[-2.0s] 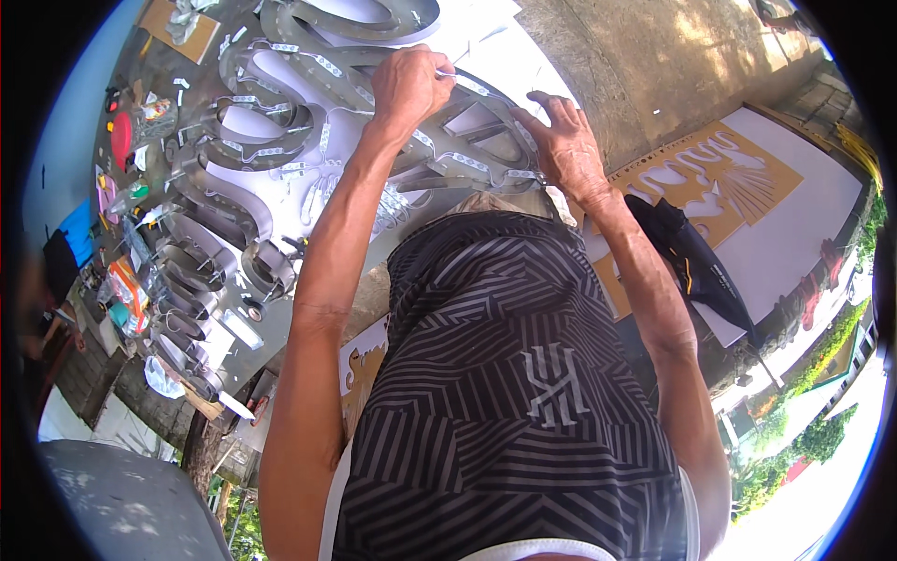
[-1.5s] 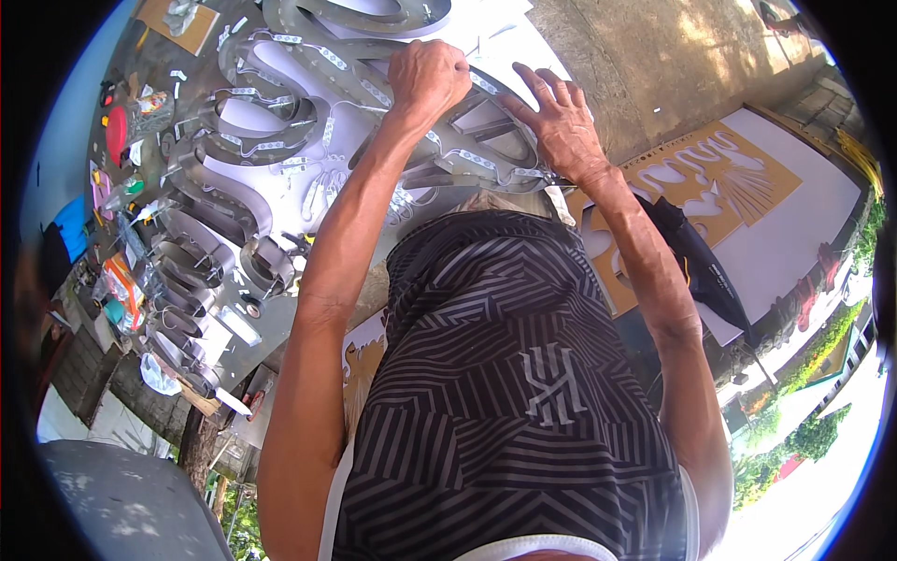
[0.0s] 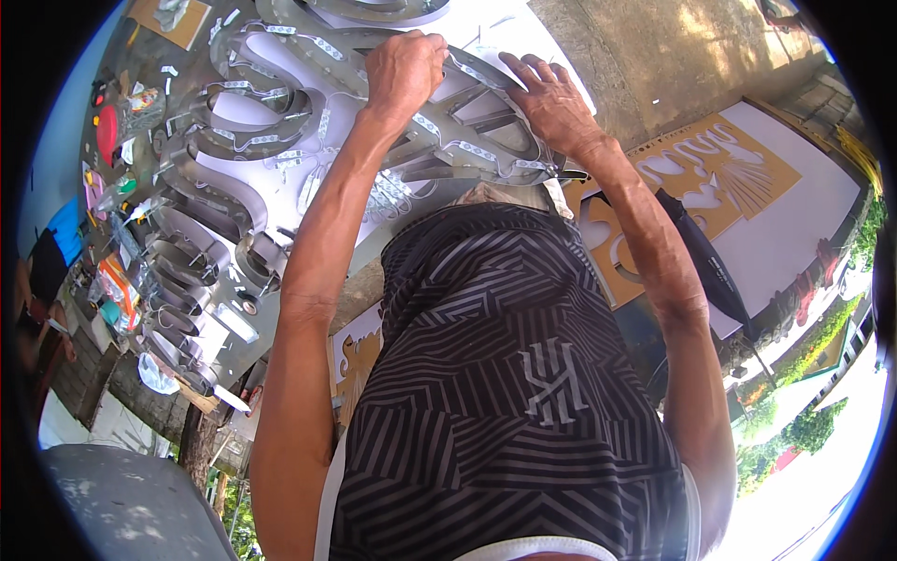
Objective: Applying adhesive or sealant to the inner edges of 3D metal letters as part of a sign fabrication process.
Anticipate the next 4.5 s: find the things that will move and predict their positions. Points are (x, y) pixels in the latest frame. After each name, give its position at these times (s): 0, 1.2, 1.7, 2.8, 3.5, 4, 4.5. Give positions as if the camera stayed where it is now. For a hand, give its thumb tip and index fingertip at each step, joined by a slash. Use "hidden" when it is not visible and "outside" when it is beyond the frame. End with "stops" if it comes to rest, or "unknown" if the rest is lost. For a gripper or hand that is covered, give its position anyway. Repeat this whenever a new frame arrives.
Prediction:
string of white LED modules: (465, 67) (471, 68) (477, 75) (442, 62) (435, 67) (430, 74) (432, 78)
left hand: (445, 50)/(445, 46) (465, 64)/(464, 57) (473, 73)/(471, 65) (436, 78)/(433, 46) (426, 88)/(412, 59) (425, 97)/(414, 72) (426, 105)/(419, 86)
right hand: (523, 97)/(516, 91) (524, 96)/(501, 89) (519, 98)/(499, 87) (514, 79)/(483, 76) (503, 75)/(495, 74) (521, 66)/(489, 62) (467, 392)/(442, 402)

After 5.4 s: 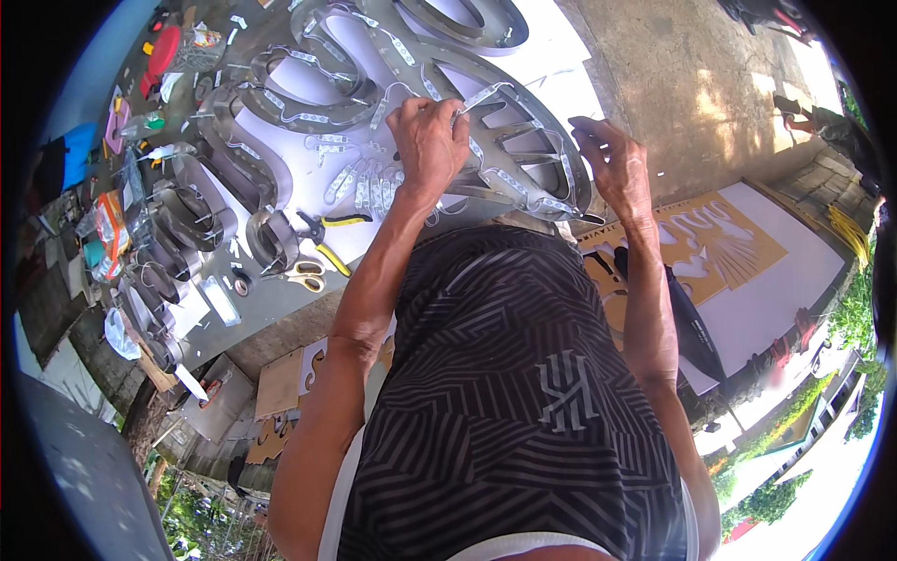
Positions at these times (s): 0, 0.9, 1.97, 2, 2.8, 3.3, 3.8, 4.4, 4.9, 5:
string of white LED modules: (478, 98) (480, 108) (485, 72) (485, 72) (477, 71) (477, 70) (468, 71) (473, 70) stops
left hand: (467, 120)/(462, 106) (476, 113)/(471, 102) (470, 63)/(464, 59) (470, 64)/(464, 58) (458, 65)/(453, 58) (458, 60)/(446, 60) (447, 58)/(445, 51) (444, 58)/(448, 52) stops
right hand: (581, 134)/(575, 120) (495, 108)/(491, 99) (511, 85)/(505, 72) (511, 85)/(505, 72) (533, 104)/(506, 80) (541, 99)/(500, 80) (533, 107)/(500, 94) (523, 97)/(508, 84) (515, 115)/(520, 108) (505, 114)/(514, 110)

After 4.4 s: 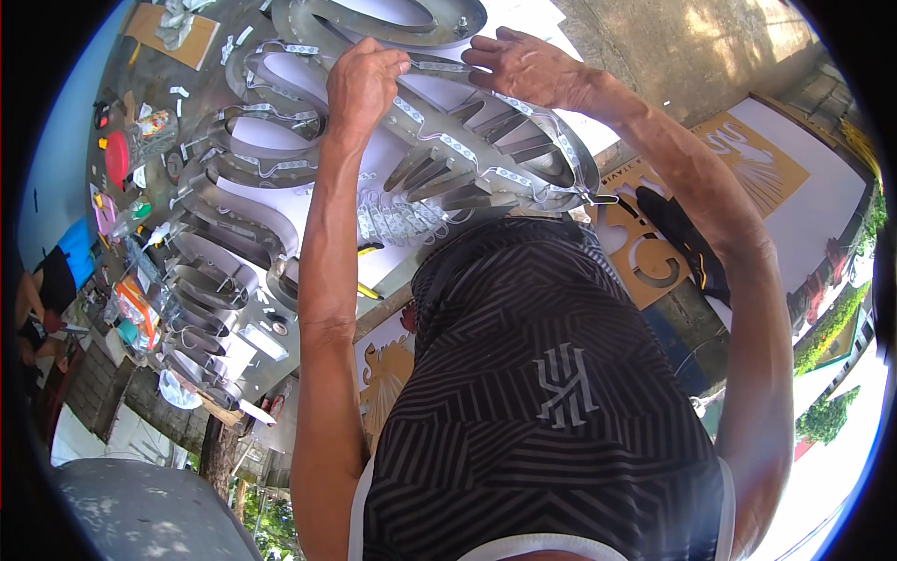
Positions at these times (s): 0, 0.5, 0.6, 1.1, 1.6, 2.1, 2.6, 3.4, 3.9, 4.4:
right hand: (501, 81)/(481, 71) (496, 111)/(500, 99) (486, 113)/(494, 103) (475, 95)/(491, 103) (475, 94)/(479, 95) (465, 97)/(473, 89) (502, 105)/(499, 88) (469, 89)/(476, 96) (488, 86)/(483, 84) (491, 85)/(482, 86)

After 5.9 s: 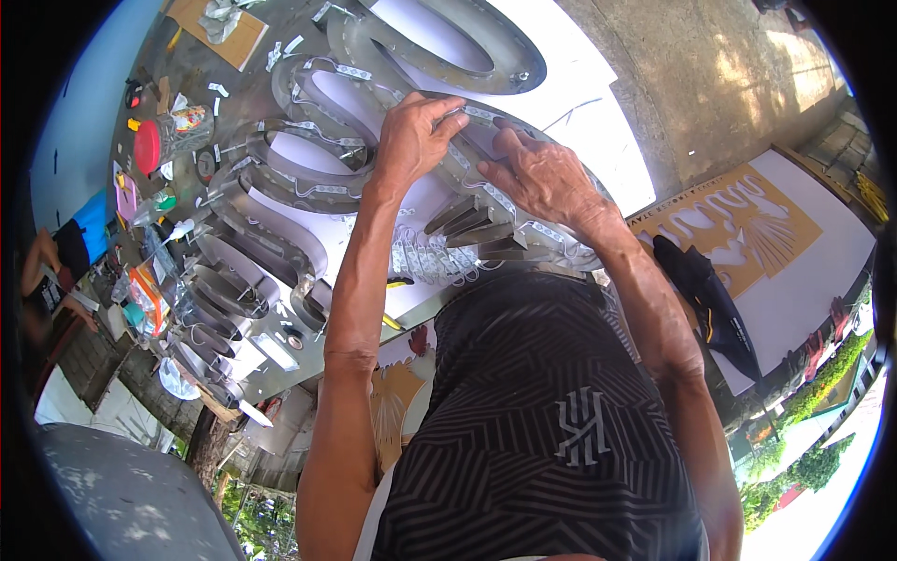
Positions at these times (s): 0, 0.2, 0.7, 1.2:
string of white LED modules: (479, 114) (477, 116) (457, 112) (410, 136)
left hand: (465, 117)/(462, 99) (468, 124)/(461, 101) (447, 128)/(442, 96) (360, 162)/(354, 154)
right hand: (488, 167)/(511, 151) (474, 160)/(506, 147) (454, 150)/(506, 155) (454, 140)/(502, 143)

